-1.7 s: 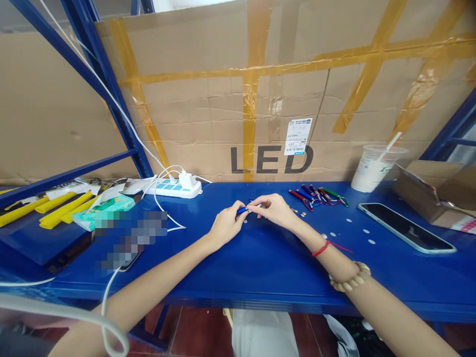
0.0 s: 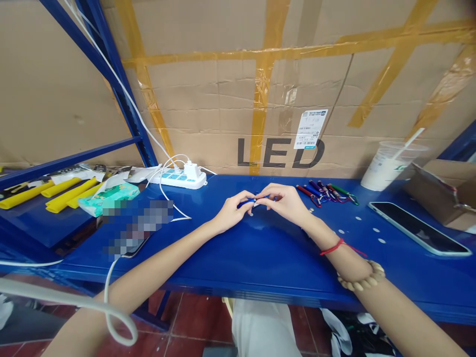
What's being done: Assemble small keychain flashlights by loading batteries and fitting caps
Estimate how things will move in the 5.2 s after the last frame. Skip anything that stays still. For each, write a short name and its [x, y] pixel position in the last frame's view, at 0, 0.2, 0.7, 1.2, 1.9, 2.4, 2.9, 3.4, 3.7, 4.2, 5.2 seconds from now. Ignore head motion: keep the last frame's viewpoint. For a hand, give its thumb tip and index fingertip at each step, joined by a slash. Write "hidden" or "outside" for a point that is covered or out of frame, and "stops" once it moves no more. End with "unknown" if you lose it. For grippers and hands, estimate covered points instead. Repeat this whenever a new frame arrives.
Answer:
small blue flashlight body: [248, 201] [250, 205] [250, 206] [246, 198] [240, 194] [238, 192] [249, 198] [252, 200] [253, 205] [250, 206] [247, 199]
left hand: [254, 201]/[256, 200] [257, 206]/[256, 207] [258, 205]/[254, 209] [254, 197]/[251, 196] [248, 190]/[247, 191] [246, 189]/[241, 188] [255, 197]/[256, 201] [258, 201]/[261, 206] [256, 202]/[262, 208] [254, 204]/[260, 208] [259, 200]/[255, 200]
right hand: [256, 201]/[256, 199] [258, 204]/[260, 205] [256, 199]/[259, 203] [282, 194]/[288, 198] [289, 200]/[289, 200] [283, 203]/[287, 202] [267, 187]/[264, 186] [258, 196]/[253, 194] [260, 198]/[259, 200] [257, 201]/[256, 206] [275, 183]/[276, 189]

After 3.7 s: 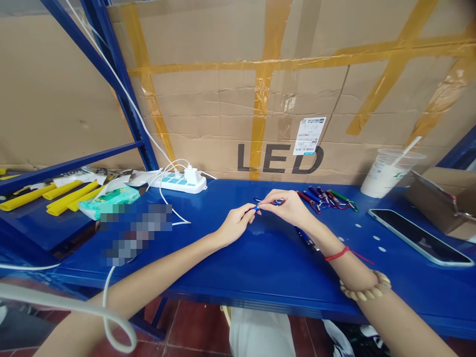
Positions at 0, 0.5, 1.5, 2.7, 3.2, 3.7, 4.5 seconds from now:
small blue flashlight body: [252, 210] [249, 212] [246, 205] [247, 206] [248, 207] [245, 205] [246, 200]
left hand: [255, 208]/[261, 214] [253, 210]/[259, 213] [258, 205]/[254, 205] [258, 207]/[254, 207] [258, 206]/[256, 208] [257, 204]/[255, 205] [255, 201]/[255, 201]
right hand: [259, 204]/[258, 205] [256, 206]/[255, 212] [274, 189]/[275, 195] [298, 206]/[297, 205] [299, 212]/[296, 205] [302, 209]/[294, 203] [295, 202]/[292, 200]

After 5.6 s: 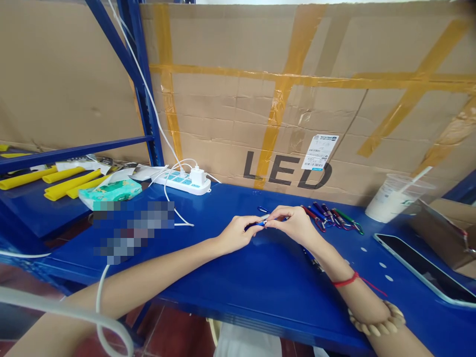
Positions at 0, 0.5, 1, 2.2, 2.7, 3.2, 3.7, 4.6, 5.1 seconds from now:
left hand: [262, 226]/[269, 227] [261, 226]/[267, 223] [263, 221]/[266, 222] [264, 229]/[264, 237] [262, 227]/[263, 235] [262, 229]/[265, 235] [263, 228]/[268, 230] [262, 222]/[268, 222] [259, 218]/[265, 218]

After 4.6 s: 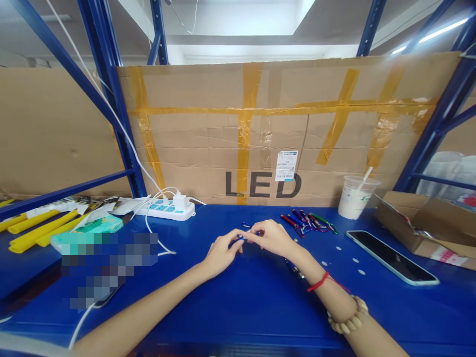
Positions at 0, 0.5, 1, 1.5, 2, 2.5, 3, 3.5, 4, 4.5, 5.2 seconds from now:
left hand: [242, 239]/[248, 238] [239, 236]/[245, 235] [240, 240]/[246, 243] [240, 241]/[241, 244] [240, 238]/[240, 241] [241, 237]/[240, 241] [242, 236]/[242, 238] [242, 235]/[245, 234] [241, 241]/[244, 250] [239, 237]/[244, 239] [238, 233]/[240, 233]
right hand: [243, 232]/[252, 243] [245, 235]/[246, 236] [245, 239]/[247, 240] [243, 241]/[245, 242] [244, 237]/[243, 239] [245, 235]/[244, 241] [244, 234]/[244, 239] [244, 232]/[244, 236] [241, 238]/[241, 242] [239, 234]/[240, 242] [236, 240]/[237, 245]

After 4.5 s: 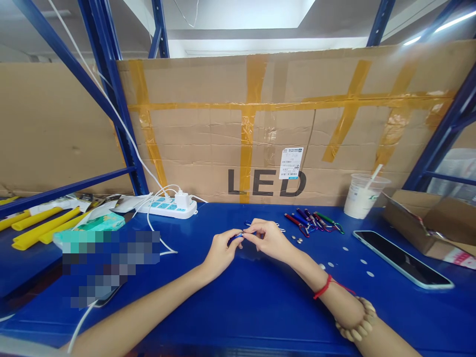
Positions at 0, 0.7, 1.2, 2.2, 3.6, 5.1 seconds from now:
small blue flashlight body: [237, 236] [234, 233] [215, 219] [227, 226] [232, 232] [240, 237]
small silver end cap: [242, 234] [245, 245] [245, 245] hidden hidden hidden
left hand: [242, 236]/[248, 238] [242, 233]/[243, 232] [220, 215]/[218, 213] [236, 222]/[236, 224] [241, 222]/[239, 225] [246, 237]/[250, 238]
right hand: [243, 234]/[243, 241] [239, 239]/[241, 244] [254, 224]/[253, 223] [286, 230]/[287, 226] [271, 214]/[273, 211] [248, 231]/[247, 231]

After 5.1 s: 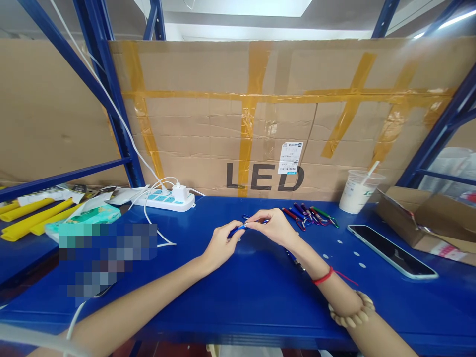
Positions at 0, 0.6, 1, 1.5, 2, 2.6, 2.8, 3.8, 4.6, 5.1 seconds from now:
small blue flashlight body: [238, 229] [237, 229] [238, 228] [238, 227] [239, 225] [237, 219] [238, 229] [231, 237] [235, 234] [236, 240]
left hand: [245, 229]/[249, 230] [243, 229]/[247, 232] [244, 228]/[247, 230] [245, 227]/[247, 227] [243, 225]/[248, 222] [238, 217]/[242, 222] [242, 220]/[245, 230] [234, 218]/[230, 247] [237, 218]/[234, 245] [240, 223]/[233, 252]
right hand: [246, 224]/[246, 224] [245, 222]/[244, 225] [245, 221]/[243, 224] [245, 219]/[243, 222] [244, 220]/[246, 225] [243, 222]/[243, 219] [242, 229]/[240, 227] [233, 236]/[235, 239] [238, 234]/[232, 233] [238, 240]/[241, 241]

